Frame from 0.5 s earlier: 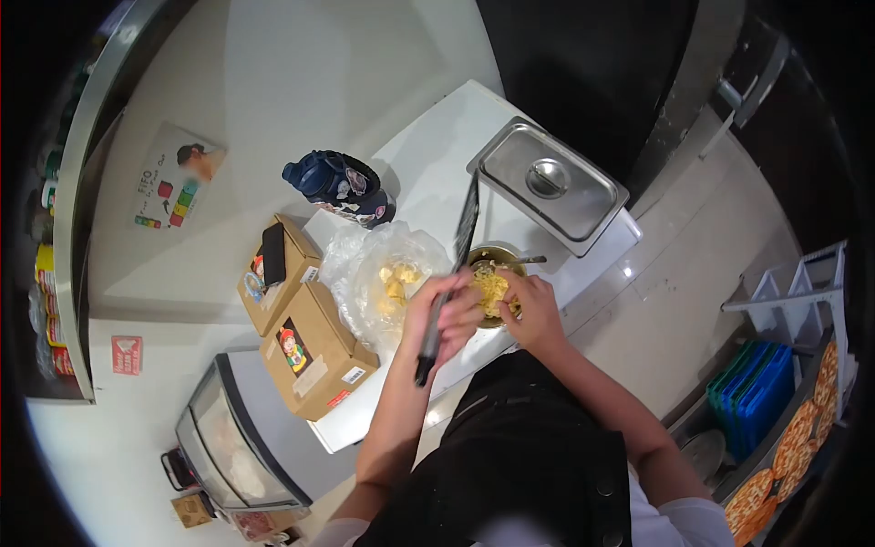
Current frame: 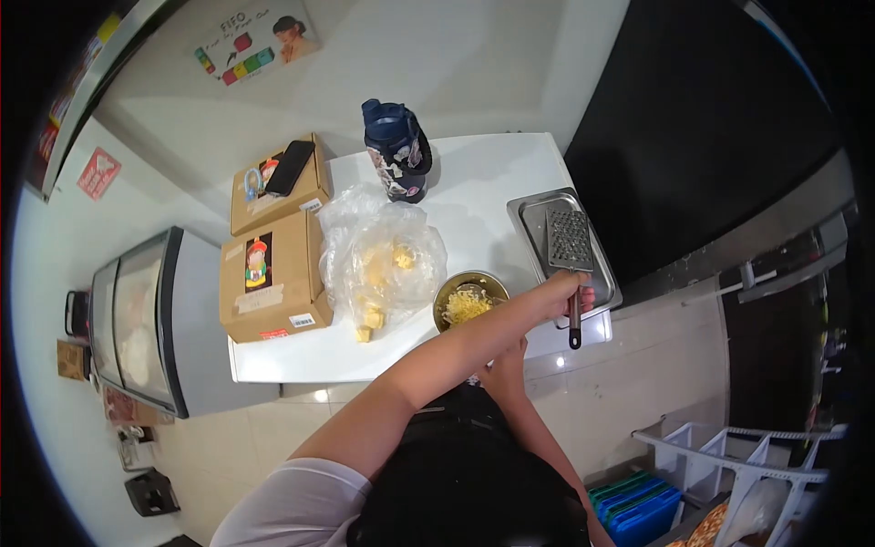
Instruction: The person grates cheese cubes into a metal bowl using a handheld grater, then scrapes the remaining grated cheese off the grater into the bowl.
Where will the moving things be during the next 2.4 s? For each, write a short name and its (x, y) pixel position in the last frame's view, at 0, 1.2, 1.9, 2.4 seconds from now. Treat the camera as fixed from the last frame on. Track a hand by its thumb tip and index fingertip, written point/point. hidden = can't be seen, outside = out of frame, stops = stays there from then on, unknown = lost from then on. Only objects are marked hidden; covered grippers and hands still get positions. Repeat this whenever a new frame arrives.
flat metal grater with dark handle: (570, 263) (549, 261) stops
round metal bowl of grated cheese: (470, 301) (477, 308) (490, 307) (483, 307)
left hand: (588, 275)/(590, 282) (457, 340)/(449, 318) (464, 346)/(441, 295) (462, 345)/(432, 298)
right hand: (476, 352)/(484, 327) (510, 308)/(506, 298) (526, 320)/(504, 305) (540, 318)/(521, 301)

